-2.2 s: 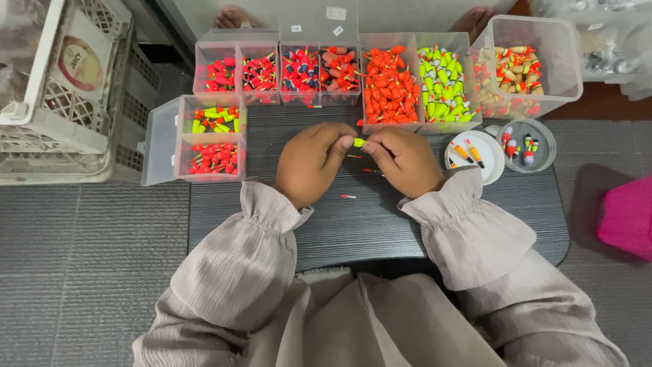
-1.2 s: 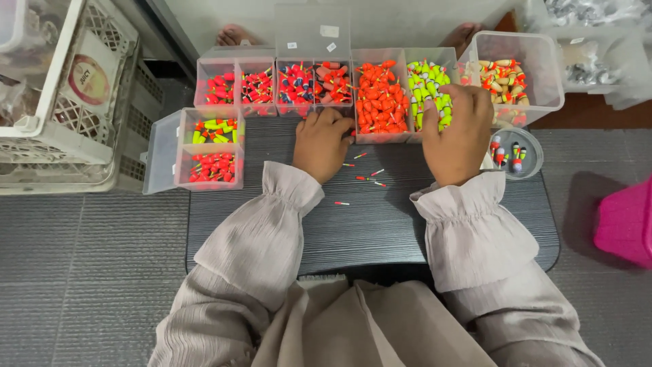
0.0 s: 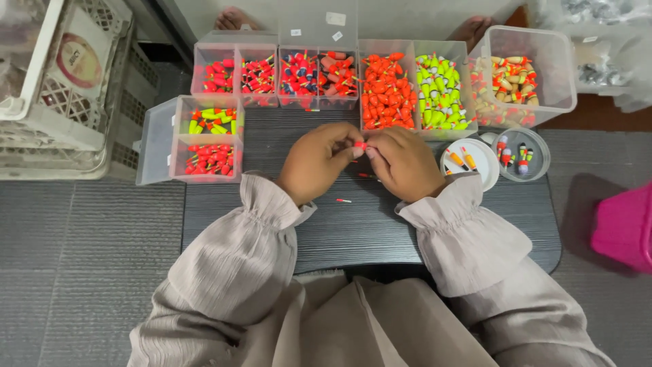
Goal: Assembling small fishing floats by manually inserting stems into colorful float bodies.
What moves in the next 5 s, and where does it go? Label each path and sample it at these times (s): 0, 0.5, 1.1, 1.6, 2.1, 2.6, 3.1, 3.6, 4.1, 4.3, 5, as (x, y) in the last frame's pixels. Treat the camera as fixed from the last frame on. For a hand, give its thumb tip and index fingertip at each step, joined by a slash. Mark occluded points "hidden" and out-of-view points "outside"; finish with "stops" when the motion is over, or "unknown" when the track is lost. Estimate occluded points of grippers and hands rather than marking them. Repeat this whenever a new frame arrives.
red fishing float: (360, 146) (362, 147) (361, 145) (359, 153) (357, 161) hidden hidden hidden hidden hidden hidden
left hand: (362, 149)/(365, 142) (361, 137)/(360, 138) (360, 149)/(360, 141) (359, 151)/(360, 153) (355, 174)/(351, 168) (231, 175)/(214, 169) (332, 145)/(317, 122) (330, 137)/(307, 113) (335, 139)/(312, 120) (351, 160)/(331, 135) (356, 159)/(329, 130)
right hand: (368, 150)/(365, 143) (366, 151)/(366, 146) (368, 150)/(368, 144) (367, 157)/(368, 151) (363, 162)/(361, 154) (373, 160)/(367, 150) (377, 150)/(375, 141) (338, 104)/(339, 95) (337, 100)/(336, 95) (340, 104)/(337, 95) (410, 176)/(401, 158)

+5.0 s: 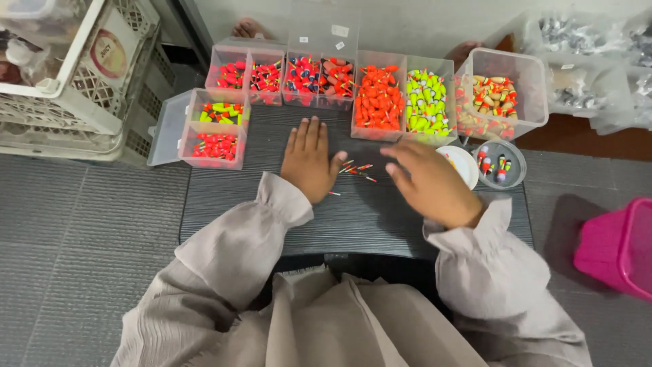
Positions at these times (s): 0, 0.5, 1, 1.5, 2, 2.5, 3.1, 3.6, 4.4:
white round lid with orange floats: (455, 167) (450, 170) (393, 160) (267, 129) (266, 124) stops
clear round dish with assorted floats: (499, 164) (499, 164) (499, 164) (499, 164) (483, 150) (481, 166) (318, 127) stops
bunch of small float stems: (354, 171) hidden hidden hidden hidden hidden hidden hidden (347, 189)
left hand: (346, 154)/(323, 126) (380, 206)/(375, 169) (377, 214)/(379, 182) (346, 200)/(351, 180) (372, 203)/(381, 191) (376, 195)/(371, 191) (366, 205)/(370, 195) (369, 207)/(372, 194) (326, 116)/(306, 88)
right hand: (390, 167)/(383, 152) (432, 195)/(439, 184) (386, 192)/(382, 184) (269, 154)/(266, 153) (441, 137)/(475, 107) (452, 176)/(490, 139) (314, 154)/(293, 105) (309, 147)/(305, 101) (468, 123)/(479, 107)

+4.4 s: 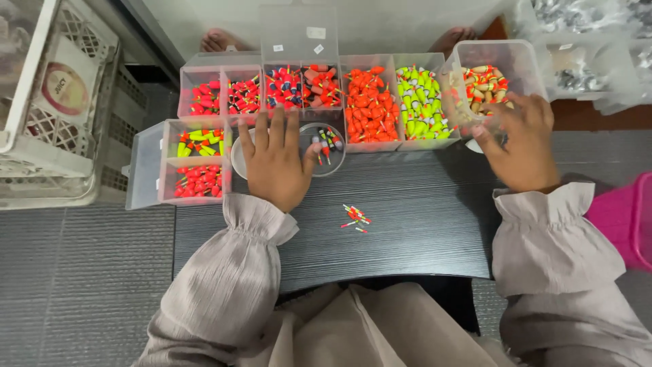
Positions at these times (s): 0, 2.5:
left hand: (321, 142)/(294, 112) outside/(607, 339)
right hand: (475, 129)/(484, 109) (392, 203)/(420, 168)

